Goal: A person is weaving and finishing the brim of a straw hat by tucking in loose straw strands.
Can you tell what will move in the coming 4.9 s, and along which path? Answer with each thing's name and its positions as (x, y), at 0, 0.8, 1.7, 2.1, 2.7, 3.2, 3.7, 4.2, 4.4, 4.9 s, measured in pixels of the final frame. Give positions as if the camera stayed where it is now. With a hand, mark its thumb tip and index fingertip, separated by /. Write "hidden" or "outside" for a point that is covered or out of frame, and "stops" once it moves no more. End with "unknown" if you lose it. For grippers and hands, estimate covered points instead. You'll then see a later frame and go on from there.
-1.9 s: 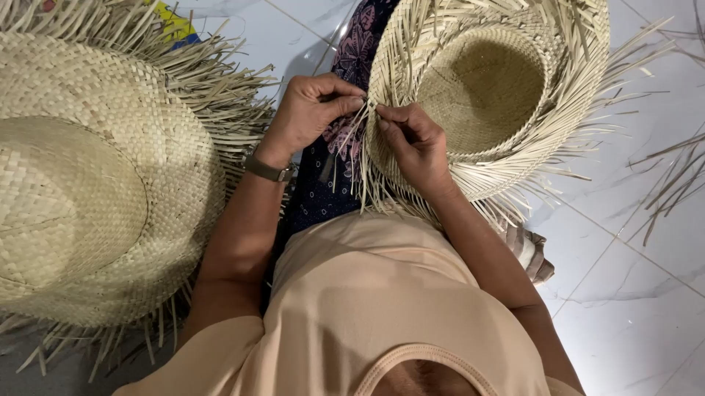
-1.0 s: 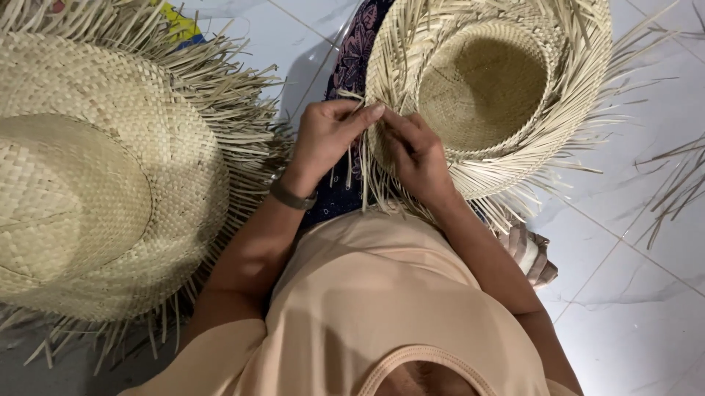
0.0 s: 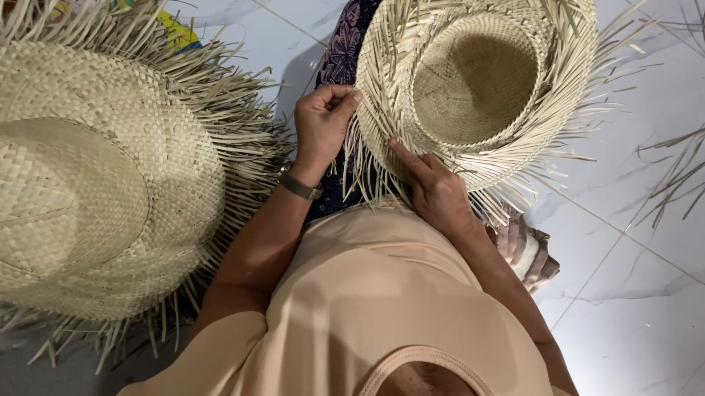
left hand: (360, 91)/(357, 92) (354, 93)/(357, 95) (354, 117)/(363, 94) (370, 105)/(369, 92) (370, 106)/(370, 95) (360, 108)/(368, 91) (367, 108)/(373, 94) (361, 106)/(374, 103) (365, 117)/(372, 116) (362, 103)/(361, 101)
right hand: (414, 176)/(392, 145) (415, 181)/(394, 154) (396, 149)/(381, 123) (399, 145)/(385, 119) (391, 141)/(381, 117) (395, 140)/(379, 114) (391, 126)/(381, 112) stops

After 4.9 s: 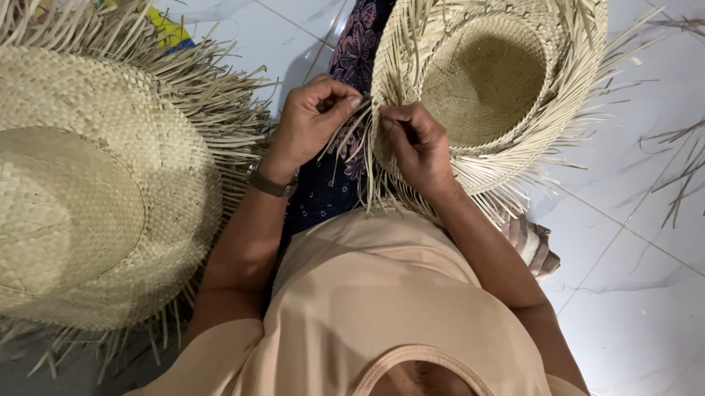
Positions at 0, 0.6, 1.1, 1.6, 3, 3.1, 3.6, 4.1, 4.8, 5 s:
small unfinished straw hat: (486, 81) (483, 84) (480, 81) (481, 79) (476, 77) (477, 76) (475, 75) (482, 75) (453, 93) (460, 122)
left hand: (358, 101)/(358, 99) (365, 105)/(358, 98) (363, 97)/(360, 77) (353, 104)/(351, 73) (360, 94)/(361, 98) (356, 91)/(361, 97) (357, 91)/(358, 98) (364, 90)/(364, 105) (369, 86)/(368, 93) (390, 98)/(386, 105)
right hand: (385, 121)/(381, 110) (382, 128)/(379, 117) (380, 129)/(376, 120) (388, 129)/(376, 107) (394, 150)/(371, 116) (399, 149)/(373, 117) (421, 175)/(400, 147) (424, 170)/(405, 142) (431, 152)/(430, 146) (477, 163)/(477, 183)

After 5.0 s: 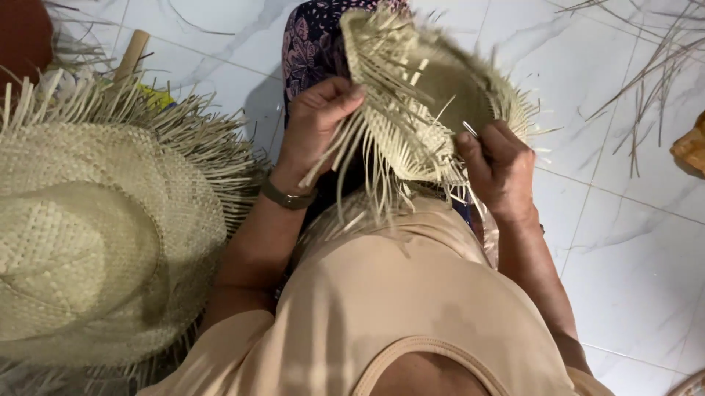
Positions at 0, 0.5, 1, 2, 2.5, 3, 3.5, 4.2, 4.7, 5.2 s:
small unfinished straw hat: (432, 99) (428, 90) (427, 86) (433, 74) (433, 79) (435, 76) stops
small thin metal tool: (470, 130) (436, 135) (434, 134) (425, 133) (425, 136) (427, 136) (426, 136) (429, 134) (425, 134) (437, 133)
left hand: (360, 89)/(359, 97) (362, 110)/(362, 81) (376, 151)/(372, 165) (406, 238)/(460, 268) (457, 284)/(445, 288) (450, 283)/(452, 283) (426, 281)/(490, 272) (402, 385)/(496, 386) (305, 276)/(343, 248) (382, 132)/(374, 87)
right hand: (461, 135)/(468, 156) (438, 140)/(438, 136) (422, 136)/(426, 131) (414, 139)/(414, 126) (411, 143)/(417, 126) (413, 142)/(416, 125) (413, 144)/(417, 125) (417, 142)/(418, 126) (413, 143)/(416, 126) (414, 141)/(426, 121)

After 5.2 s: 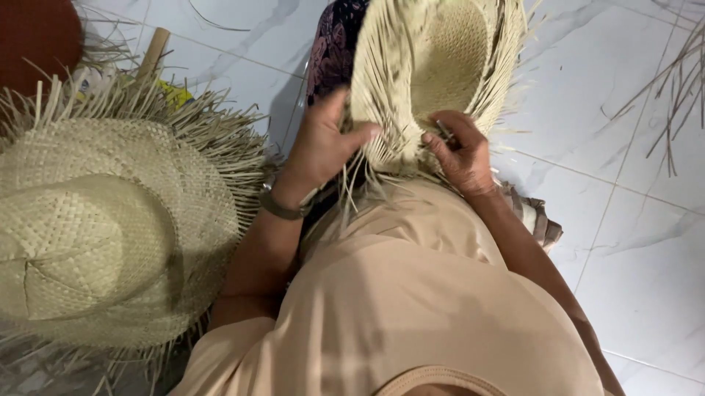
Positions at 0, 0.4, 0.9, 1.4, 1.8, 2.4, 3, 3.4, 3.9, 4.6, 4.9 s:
small unfinished straw hat: (441, 68) (448, 68) (434, 67) (439, 61) (443, 62) (454, 60) (452, 59) (449, 60) (450, 60) (453, 64) (447, 68)
small thin metal tool: (444, 131) (482, 64) (456, 90) (435, 113) (427, 117) (427, 101) (430, 96) (419, 97) stops
left hand: (384, 131)/(375, 86) (384, 162)/(396, 138) (378, 125)/(380, 38) (351, 93)/(364, 124) (348, 142)/(339, 119) (370, 145)/(366, 126) (365, 103)/(354, 104) (369, 118)/(354, 124) (335, 251)/(321, 252) (355, 145)/(345, 149) (349, 210)/(334, 209)
right hand: (421, 139)/(432, 119) (478, 83)/(481, 49) (378, 154)/(360, 131) (418, 119)/(421, 120) (417, 124)/(417, 123) (417, 105)/(415, 106) (414, 107)/(416, 101) (407, 105)/(408, 101) (409, 102)/(407, 98) (408, 104)/(407, 102) (405, 106)/(404, 108)

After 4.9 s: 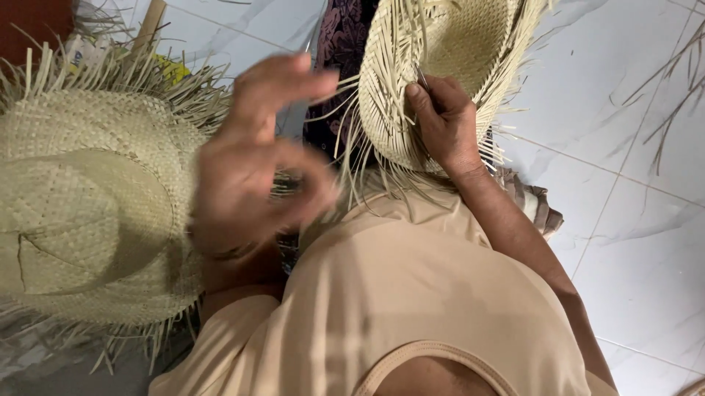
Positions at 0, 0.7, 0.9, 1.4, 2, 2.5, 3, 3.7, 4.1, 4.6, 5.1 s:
small unfinished straw hat: (454, 49) (450, 50) (453, 48) (455, 51) (449, 49) (455, 47) (451, 48) (463, 37) (464, 39) (455, 40) (453, 43)
small thin metal tool: (422, 79) (420, 78) (420, 78) (423, 78) (423, 80) (423, 77) (422, 76) (412, 52) stops
left hand: (348, 196)/(332, 196) (358, 104)/(346, 105) (363, 115)/(353, 113) (295, 197)/(283, 194) (351, 110)/(337, 112) (361, 129)/(352, 126) (262, 233)/(273, 241) (348, 85)/(338, 87) (307, 136)/(300, 141) (339, 90)/(329, 93) (339, 85)/(330, 90)
right hand: (409, 89)/(408, 92) (407, 90)/(408, 85) (405, 90)/(408, 91) (408, 90)/(407, 93) (405, 91)/(409, 89) (406, 90)/(413, 82) (405, 89)/(407, 85) (404, 65)/(399, 72) (405, 66)/(403, 63) (400, 69)/(395, 77) (398, 69)/(394, 76)

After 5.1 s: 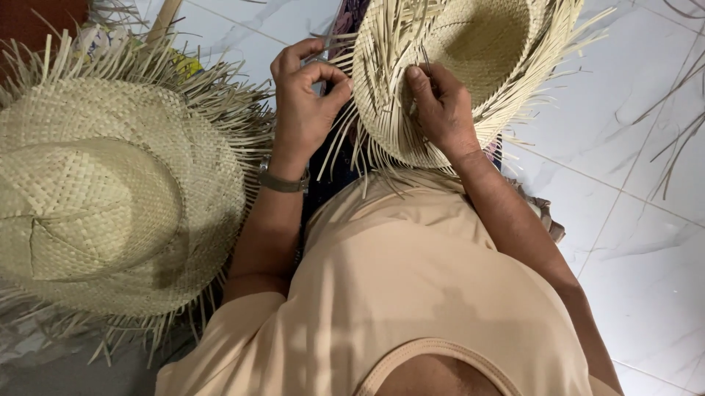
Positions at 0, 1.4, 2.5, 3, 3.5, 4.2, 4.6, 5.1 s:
small unfinished straw hat: (467, 49) (468, 52) (469, 54) (473, 56) (477, 55) stops
small thin metal tool: (425, 59) (425, 64) (429, 64) (431, 66) (455, 67) hidden hidden hidden
left hand: (353, 86)/(344, 90) (351, 91)/(344, 91) (351, 98)/(340, 103) (345, 135)/(329, 136) (378, 63)/(374, 44) (391, 69)/(394, 59) (390, 70)/(393, 56) (383, 75)/(385, 59)
right hand: (412, 73)/(407, 79) (409, 76)/(406, 78) (412, 75)/(406, 79) (412, 80)/(414, 74) (457, 86)/(453, 53) (414, 116)/(400, 84) (414, 120)/(398, 89) (413, 122)/(399, 91)

